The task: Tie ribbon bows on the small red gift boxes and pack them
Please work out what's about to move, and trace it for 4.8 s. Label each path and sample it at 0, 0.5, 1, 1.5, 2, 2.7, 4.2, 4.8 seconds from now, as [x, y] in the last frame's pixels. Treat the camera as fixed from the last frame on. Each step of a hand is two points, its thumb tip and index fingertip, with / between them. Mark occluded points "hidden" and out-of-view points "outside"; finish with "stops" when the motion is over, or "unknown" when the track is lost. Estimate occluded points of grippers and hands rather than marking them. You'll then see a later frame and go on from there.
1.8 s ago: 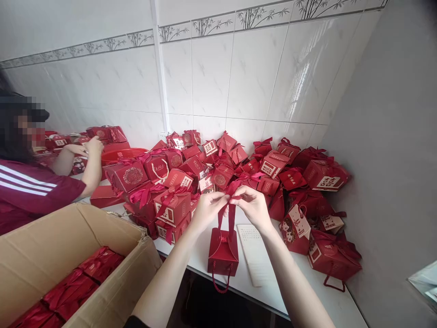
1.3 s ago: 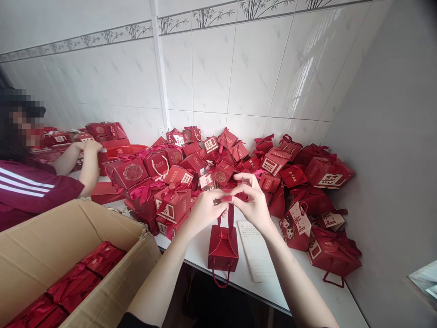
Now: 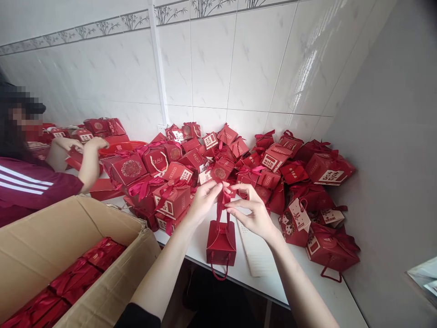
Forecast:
left hand: [223, 184]/[228, 187] [230, 194]/[237, 193] [228, 195]/[235, 200] [224, 190]/[228, 196] [228, 191]/[233, 196] [229, 197]/[237, 199] [234, 195]/[239, 200] [214, 199]/[217, 202]
right hand: [230, 209]/[227, 210] [227, 202]/[228, 197] [233, 199]/[233, 194] [238, 193]/[235, 188] [225, 204]/[227, 199] [238, 202]/[236, 194] [243, 189]/[248, 180] [280, 224]/[289, 221]

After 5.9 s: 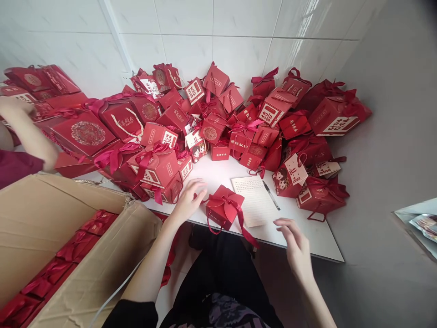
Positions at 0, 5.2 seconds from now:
right hand: [279, 226]/[272, 226] [247, 197]/[243, 205]

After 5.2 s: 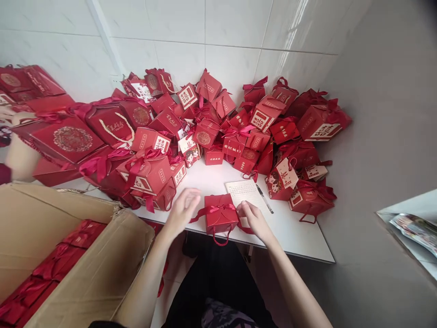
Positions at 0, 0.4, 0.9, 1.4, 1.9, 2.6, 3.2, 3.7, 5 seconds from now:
right hand: [241, 201]/[237, 210] [231, 206]/[240, 212] [234, 208]/[239, 215] [232, 201]/[232, 209] [222, 195]/[223, 204] [236, 192]/[237, 201] [237, 211]/[242, 219] [233, 208]/[230, 212] [221, 207]/[216, 204]

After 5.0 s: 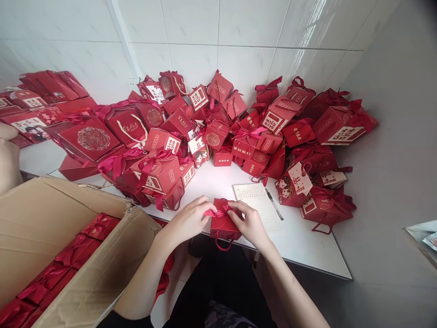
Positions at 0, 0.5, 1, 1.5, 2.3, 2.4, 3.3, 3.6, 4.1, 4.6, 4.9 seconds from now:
left hand: [206, 215]/[216, 216] [213, 211]/[217, 213] [224, 200]/[231, 206] [220, 200]/[220, 202] [223, 210]/[223, 214] [223, 209]/[224, 213] [228, 211]/[226, 209] [226, 208]/[224, 209] [220, 206]/[220, 209] [216, 215]/[215, 218] [215, 216]/[216, 218]
right hand: [229, 211]/[224, 207] [228, 210]/[224, 207] [228, 210]/[226, 208] [226, 208]/[231, 209] [232, 210]/[230, 209] [233, 210]/[231, 208] [234, 207]/[232, 205] [235, 209]/[234, 207] [235, 214]/[232, 216] [245, 219]/[242, 220] [236, 215]/[244, 231]

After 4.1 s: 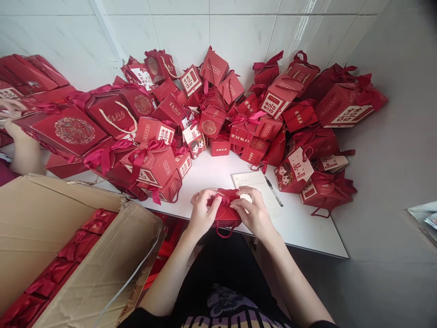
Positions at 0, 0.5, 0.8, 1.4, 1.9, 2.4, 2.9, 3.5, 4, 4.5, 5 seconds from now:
left hand: [218, 197]/[218, 199] [214, 205]/[214, 208] [214, 207]/[214, 209] [216, 203]/[214, 211] [212, 202]/[205, 213] [212, 201]/[210, 204] [227, 204]/[228, 205] [228, 204]/[229, 206] stops
right hand: [234, 203]/[231, 206] [244, 208]/[241, 209] [236, 204]/[244, 220] [234, 202]/[241, 215] [240, 202]/[249, 215] [261, 186]/[262, 198] [210, 190]/[217, 194] [212, 189]/[214, 191] [213, 176]/[221, 180] [216, 186]/[219, 189] [235, 171]/[236, 176]

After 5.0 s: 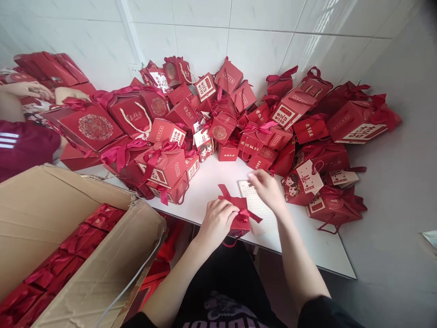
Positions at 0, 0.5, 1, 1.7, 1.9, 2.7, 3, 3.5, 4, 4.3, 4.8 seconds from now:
left hand: [236, 211]/[239, 214] [236, 211]/[239, 210] [235, 210]/[239, 202] stops
right hand: [245, 178]/[245, 183] [249, 195]/[253, 200] [244, 186]/[245, 189] [244, 215]/[244, 216] [245, 213]/[247, 219] [243, 214]/[247, 216] [245, 208]/[250, 216] [249, 218]/[244, 214] [248, 212]/[245, 204] [248, 212]/[246, 207] [244, 214]/[245, 214]

